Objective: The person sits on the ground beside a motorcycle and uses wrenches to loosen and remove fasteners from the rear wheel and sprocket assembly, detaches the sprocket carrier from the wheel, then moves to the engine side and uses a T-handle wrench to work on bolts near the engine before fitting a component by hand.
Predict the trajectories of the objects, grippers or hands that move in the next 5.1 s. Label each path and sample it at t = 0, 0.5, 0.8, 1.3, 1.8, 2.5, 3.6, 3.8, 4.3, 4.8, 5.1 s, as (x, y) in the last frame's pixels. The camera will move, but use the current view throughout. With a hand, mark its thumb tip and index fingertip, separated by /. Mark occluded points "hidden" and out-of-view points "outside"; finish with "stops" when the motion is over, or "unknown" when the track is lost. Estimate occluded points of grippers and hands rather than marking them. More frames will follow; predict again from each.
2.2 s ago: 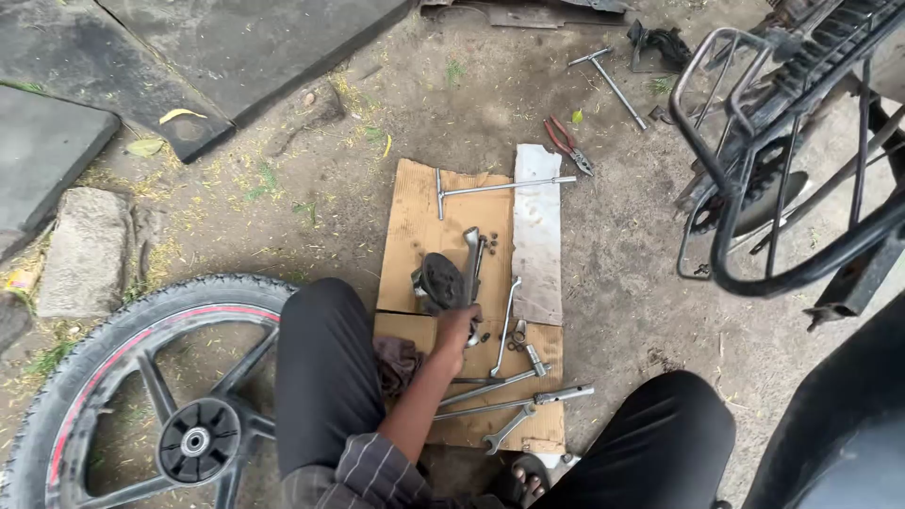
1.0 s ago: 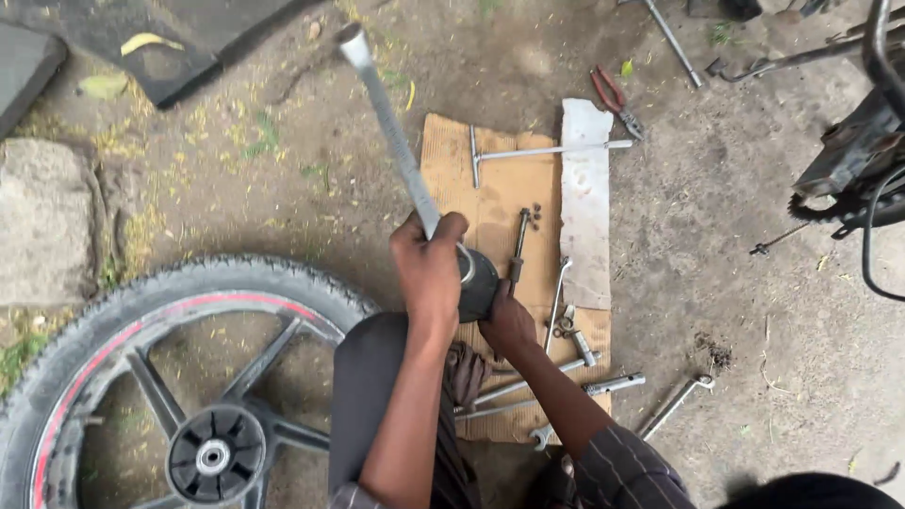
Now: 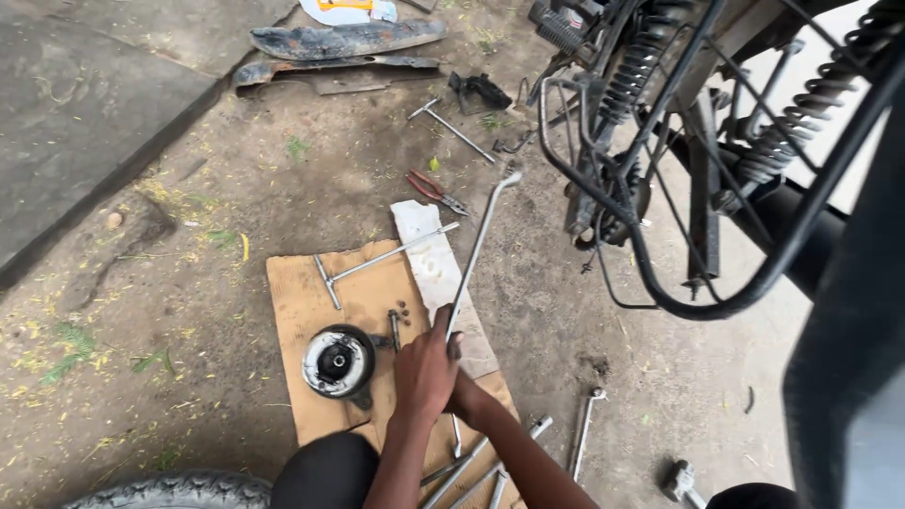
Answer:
large silver ring spanner: (471, 269) (515, 265) (516, 269) (492, 337) (514, 293) hidden (515, 232) (509, 235) (515, 232) (506, 239) (499, 264)
left hand: (448, 340)/(440, 306) (498, 315)/(490, 288) (501, 328)/(493, 300) (510, 340)/(509, 320) (517, 222)/(512, 198) (556, 191)/(562, 170) (508, 263)/(494, 281) (502, 257)/(494, 272) (505, 262)/(494, 280) (500, 255)/(490, 273) (496, 282)/(487, 295)
right hand: (431, 368)/(421, 373) (619, 369)/(594, 356) (609, 323)/(583, 314) (514, 321)/(506, 298) (525, 283)/(522, 322) (513, 249)/(500, 246) (555, 278)/(549, 267) (614, 250)/(615, 249) (647, 182)/(616, 178) (644, 196)/(639, 175) (648, 183)/(617, 177)

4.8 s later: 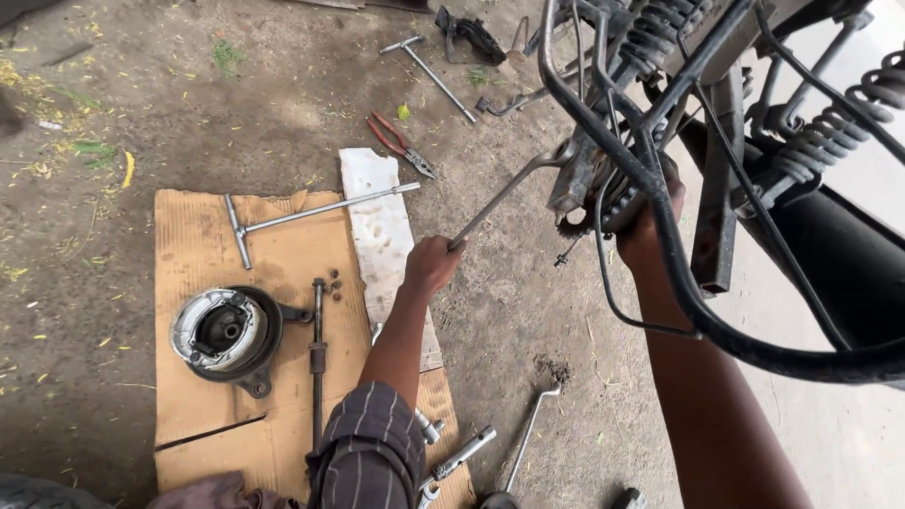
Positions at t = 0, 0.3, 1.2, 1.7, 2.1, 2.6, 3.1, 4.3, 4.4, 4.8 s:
large silver ring spanner: (478, 219) (463, 252) (516, 236) (488, 251) (389, 321) hidden hidden (441, 272) stops
left hand: (467, 239)/(451, 258) (457, 271)/(444, 285) (540, 187)/(547, 197) (503, 209)/(507, 220) (418, 314)/(388, 294) (584, 156)/(579, 147) (580, 140)/(569, 162) (587, 139)/(569, 147) (584, 141)/(578, 122) (586, 130)/(560, 168)
right hand: (667, 184)/(661, 157) (667, 171)/(628, 159) (649, 166)/(646, 148) (654, 167)/(637, 162) (654, 167)/(651, 157) (658, 179)/(669, 151) (651, 180)/(666, 151) (646, 178)/(667, 139) stops

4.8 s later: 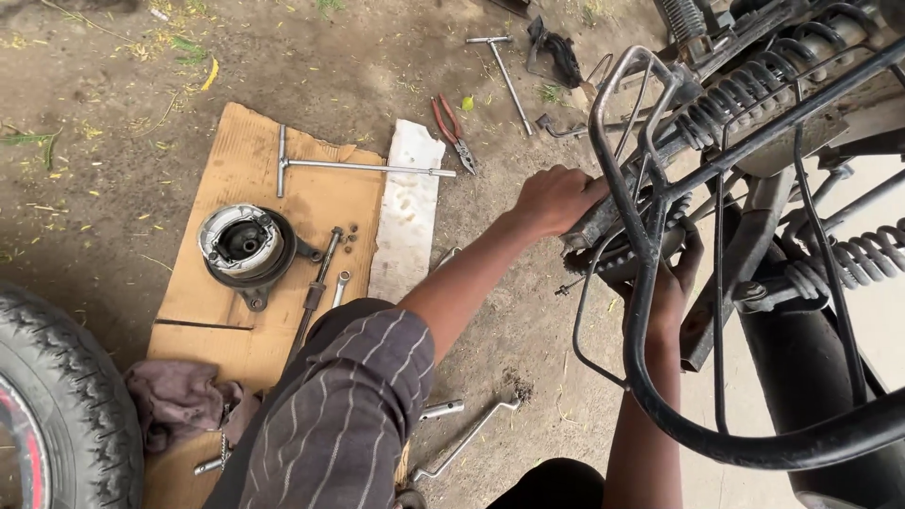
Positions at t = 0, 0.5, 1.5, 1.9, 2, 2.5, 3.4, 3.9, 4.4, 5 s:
left hand: (614, 184)/(579, 210) (605, 190)/(595, 188) (613, 186)/(579, 213) (599, 198)/(604, 185) (600, 196)/(606, 187) (600, 198)/(608, 174) (609, 180)/(587, 211) (604, 187)/(587, 198) (603, 195)/(594, 184) (603, 195)/(604, 174)

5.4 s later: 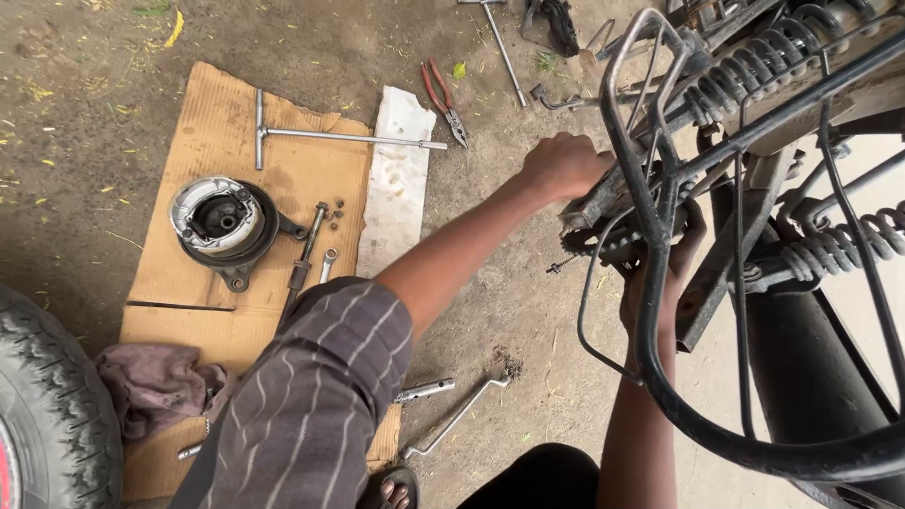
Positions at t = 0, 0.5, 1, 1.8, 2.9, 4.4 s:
left hand: (616, 157)/(577, 185) (611, 169)/(582, 178) (594, 182)/(594, 155) (608, 171)/(586, 164) (606, 178)/(590, 170) (607, 161)/(587, 168)
right hand: (644, 230)/(684, 200) (649, 229)/(684, 201) (650, 226)/(680, 198) (651, 223)/(686, 197) (627, 250)/(645, 232) (626, 243)/(683, 214)

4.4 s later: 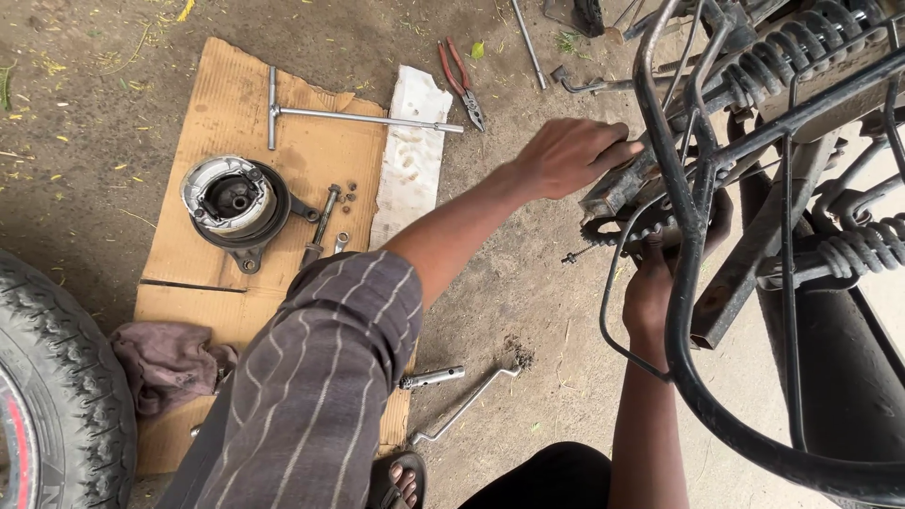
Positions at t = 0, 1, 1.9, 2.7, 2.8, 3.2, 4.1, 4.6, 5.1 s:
left hand: (636, 149)/(613, 156) (645, 145)/(596, 167) (632, 161)/(633, 121) (638, 156)/(612, 151) (629, 161)/(619, 139) (642, 155)/(591, 166) (649, 146)/(597, 168) (638, 141)/(594, 161) (643, 144)/(605, 153)
right hand: (653, 236)/(717, 207) (657, 241)/(688, 221) (655, 238)/(695, 215) (655, 237)/(688, 217) (654, 235)/(694, 214) (653, 234)/(713, 208) (658, 242)/(702, 216) (658, 238)/(722, 187) (657, 236)/(722, 188)

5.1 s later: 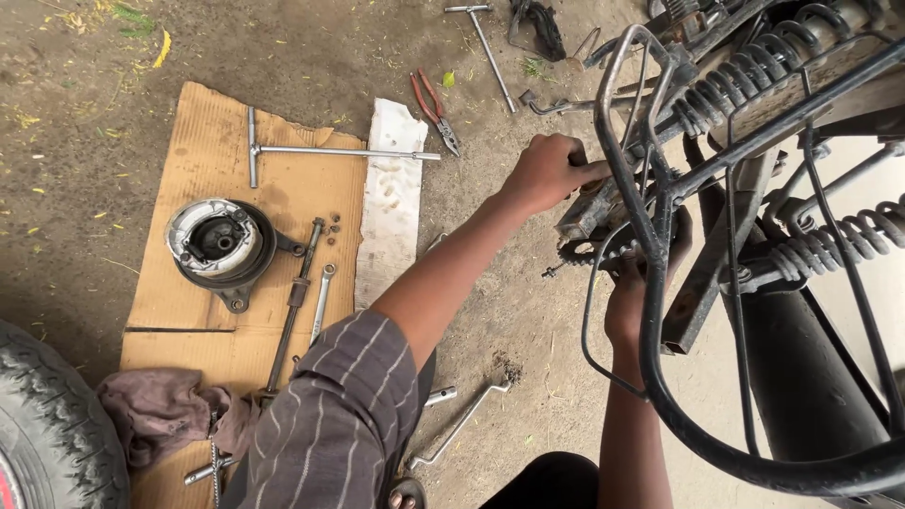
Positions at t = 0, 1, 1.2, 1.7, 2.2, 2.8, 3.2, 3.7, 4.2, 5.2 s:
left hand: (609, 170)/(575, 179) (610, 193)/(587, 168) (602, 193)/(586, 185) (574, 175)/(573, 169) (573, 205)/(584, 191) (560, 209)/(561, 209) (569, 206)/(560, 207) (554, 206)/(570, 194) (332, 265)/(343, 254) (365, 337)/(367, 318)
right hand: (628, 255)/(681, 210) (621, 254)/(675, 221) (621, 256)/(677, 218) (651, 254)/(640, 246) (660, 239)/(638, 237) (655, 245)/(639, 236) (667, 239)/(647, 225) (663, 242)/(643, 224) (654, 242)/(637, 226) (637, 305)/(630, 292)

